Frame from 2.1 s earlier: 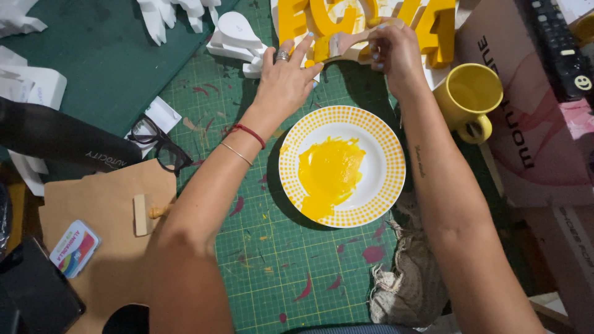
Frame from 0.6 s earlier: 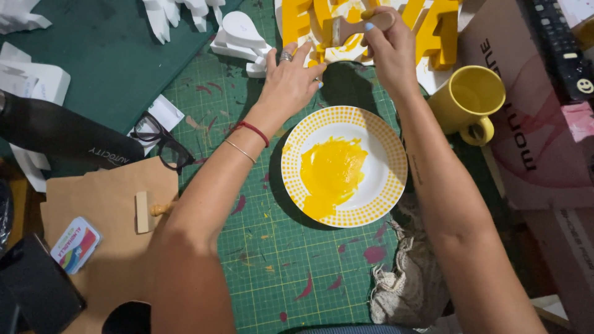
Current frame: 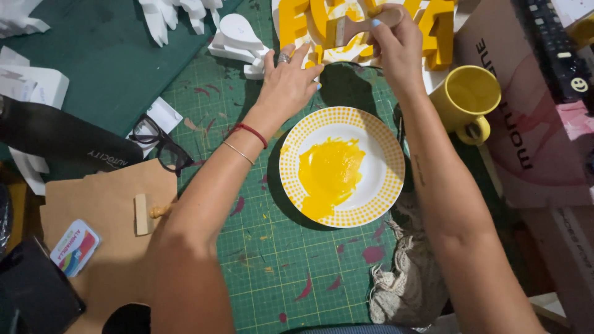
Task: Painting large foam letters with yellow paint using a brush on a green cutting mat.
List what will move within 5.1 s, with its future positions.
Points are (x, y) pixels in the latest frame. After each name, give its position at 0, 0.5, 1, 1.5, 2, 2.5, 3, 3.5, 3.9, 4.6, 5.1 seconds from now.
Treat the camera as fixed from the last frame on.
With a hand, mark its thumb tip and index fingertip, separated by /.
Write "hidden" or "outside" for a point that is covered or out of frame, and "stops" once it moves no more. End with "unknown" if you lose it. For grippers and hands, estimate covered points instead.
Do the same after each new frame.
wooden-handled paintbrush: (357, 28) (355, 27) (358, 29) (360, 28) (395, 13) (379, 21) (349, 38) (344, 40) (357, 31) (356, 31) (350, 34)
left hand: (316, 84)/(321, 67) (315, 85)/(320, 66) (316, 88)/(320, 66) (316, 87)/(320, 66) (317, 88)/(320, 65) (294, 63)/(296, 50) (306, 83)/(300, 74) (305, 84)/(301, 76) (306, 88)/(303, 72) (302, 85)/(301, 71) (302, 81)/(301, 67)
right hand: (376, 20)/(373, 18) (371, 25)/(368, 16) (382, 25)/(380, 21) (381, 24)/(378, 18) (416, 14)/(418, 20) (399, 16)/(400, 31) (369, 27)/(368, 22) (359, 31)/(357, 25) (376, 21)/(374, 25) (374, 22)/(375, 25) (369, 25)/(366, 25)

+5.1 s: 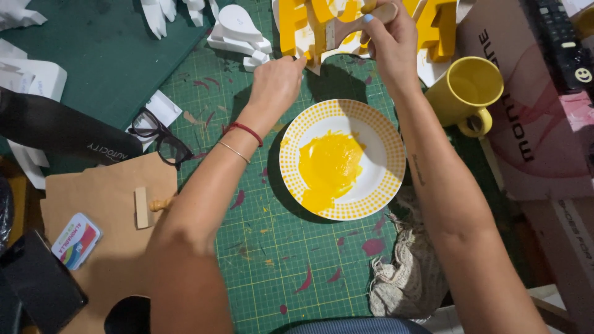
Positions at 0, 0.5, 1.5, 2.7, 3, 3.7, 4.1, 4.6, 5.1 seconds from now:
wooden-handled paintbrush: (351, 27) (348, 25) (345, 30) (348, 27) (349, 26) (343, 28) (344, 27) (338, 33) (342, 28)
right hand: (370, 17)/(367, 17) (362, 19)/(361, 13) (360, 24)/(358, 14) (363, 18)/(363, 12) (363, 18)/(364, 14) (359, 21)/(356, 13) (358, 22)/(355, 14) (351, 27)/(350, 17) (358, 23)/(355, 13)

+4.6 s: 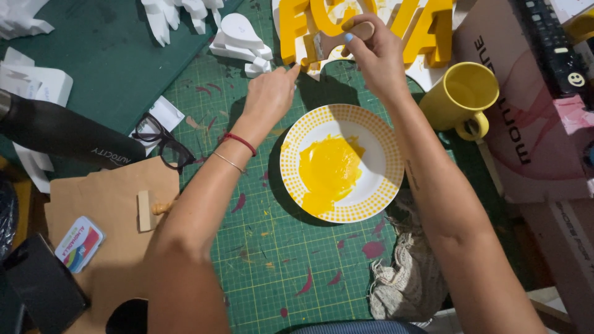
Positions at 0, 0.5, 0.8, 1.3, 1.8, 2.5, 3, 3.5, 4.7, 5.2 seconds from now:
wooden-handled paintbrush: (336, 41) (340, 36) (355, 9) (502, 88) (486, 154) (541, 160) hidden hidden (507, 130) (507, 130)
beige cloth rag: (407, 275) (407, 275) (407, 275) (407, 275) (407, 275) (407, 275) (407, 275) (407, 275) (464, 235) (497, 282)
left hand: (292, 86)/(297, 64) (292, 85)/(297, 64) (281, 85)/(294, 67) (286, 87)/(291, 63) (277, 95)/(244, 128) (290, 103)/(258, 137) (289, 119)/(327, 100) (305, 105)/(326, 96) (479, 225)/(466, 214) (461, 268)/(472, 215)
right hand: (349, 35)/(348, 25) (356, 32)/(353, 22) (382, 1)/(380, 30) (585, 79)/outside (537, 175)/(542, 161) outside unknown

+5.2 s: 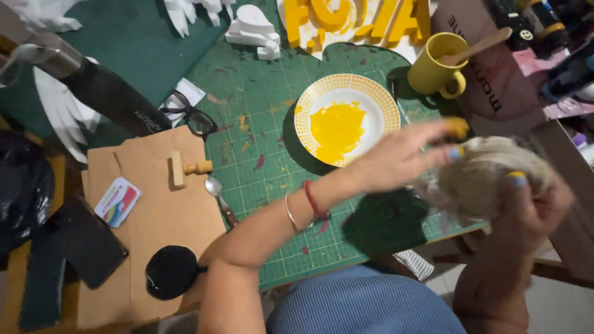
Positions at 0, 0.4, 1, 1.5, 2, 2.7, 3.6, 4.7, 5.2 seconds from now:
beige cloth rag: (484, 176) (458, 179) (418, 172) (354, 181) (386, 172) (367, 207) (363, 207) (357, 211) (358, 215)
left hand: (455, 152)/(460, 124) (439, 171)/(431, 163) (325, 185)/(361, 173) (368, 215)/(357, 165) (385, 252)/(386, 206) (342, 202)/(341, 193) (326, 200)/(332, 190) (341, 207)/(339, 197) (340, 209)/(343, 199)
right hand: (512, 171)/(507, 154) (464, 199)/(485, 186) (439, 164)/(431, 156) (358, 193)/(354, 178) (392, 170)/(383, 158) (382, 197)/(375, 195) (390, 189)/(384, 196) (375, 193)/(364, 186) (368, 203)/(361, 198)

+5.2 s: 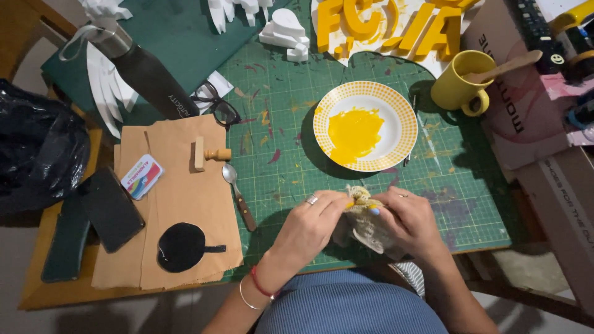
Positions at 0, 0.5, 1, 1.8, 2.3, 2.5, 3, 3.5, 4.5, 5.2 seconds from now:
beige cloth rag: (364, 221) (355, 223) (366, 224) (379, 212) (387, 209) (371, 226) (297, 192) (305, 193) (294, 190) (291, 201)
black water bottle: (150, 79) (150, 79) (150, 79) (150, 79) (150, 79) (150, 79) (150, 79) (150, 79) (152, 80) (310, 175)
steel bottle cap with loop: (110, 38) (110, 38) (110, 38) (110, 38) (110, 38) (110, 38) (110, 38) (110, 38) (109, 36) (267, 124)
left hand: (345, 209)/(350, 200) (354, 219)/(333, 212) (342, 208)/(351, 202) (370, 236)/(374, 200) (365, 228)/(368, 191) (354, 222)/(356, 199) (270, 194)/(262, 158) (194, 160)/(179, 128) (138, 43)/(100, 27) (292, 175)/(271, 82)
right hand: (374, 208)/(368, 203) (368, 209)/(362, 202) (383, 214)/(381, 215) (384, 213)/(381, 188) (401, 196)/(391, 179) (377, 215)/(368, 198) (309, 222)/(296, 197) (291, 193)/(280, 179) (287, 203)/(274, 180) (317, 218)/(314, 135)

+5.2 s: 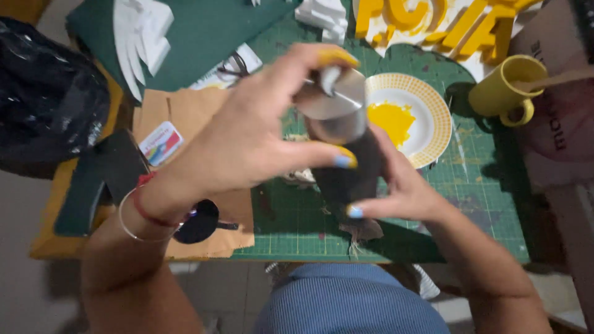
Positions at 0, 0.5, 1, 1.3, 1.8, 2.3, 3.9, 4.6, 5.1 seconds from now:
beige cloth rag: (334, 197) (334, 197) (334, 197) (334, 197) (334, 197) hidden (323, 170) (350, 184) (347, 179)
black water bottle: (347, 162) (387, 176) (377, 178) (370, 179) (374, 179) (373, 186) hidden (154, 39) (154, 39)
steel bottle cap with loop: (332, 100) (340, 145) (323, 145) (303, 133) (300, 131) (326, 154) hidden hidden outside
left hand: (344, 159)/(345, 54) (361, 134)/(332, 132) (329, 144)/(318, 145) (309, 127)/(294, 133) (306, 128)/(288, 132) (336, 150)/(322, 152) unknown
right hand: (349, 207)/(358, 120) (386, 213)/(407, 147) (382, 217)/(392, 153) (381, 216)/(386, 155) (385, 217)/(389, 157) (381, 223)/(390, 157) (323, 164)/(316, 147) (343, 162)/(347, 137) (354, 158)/(350, 133)

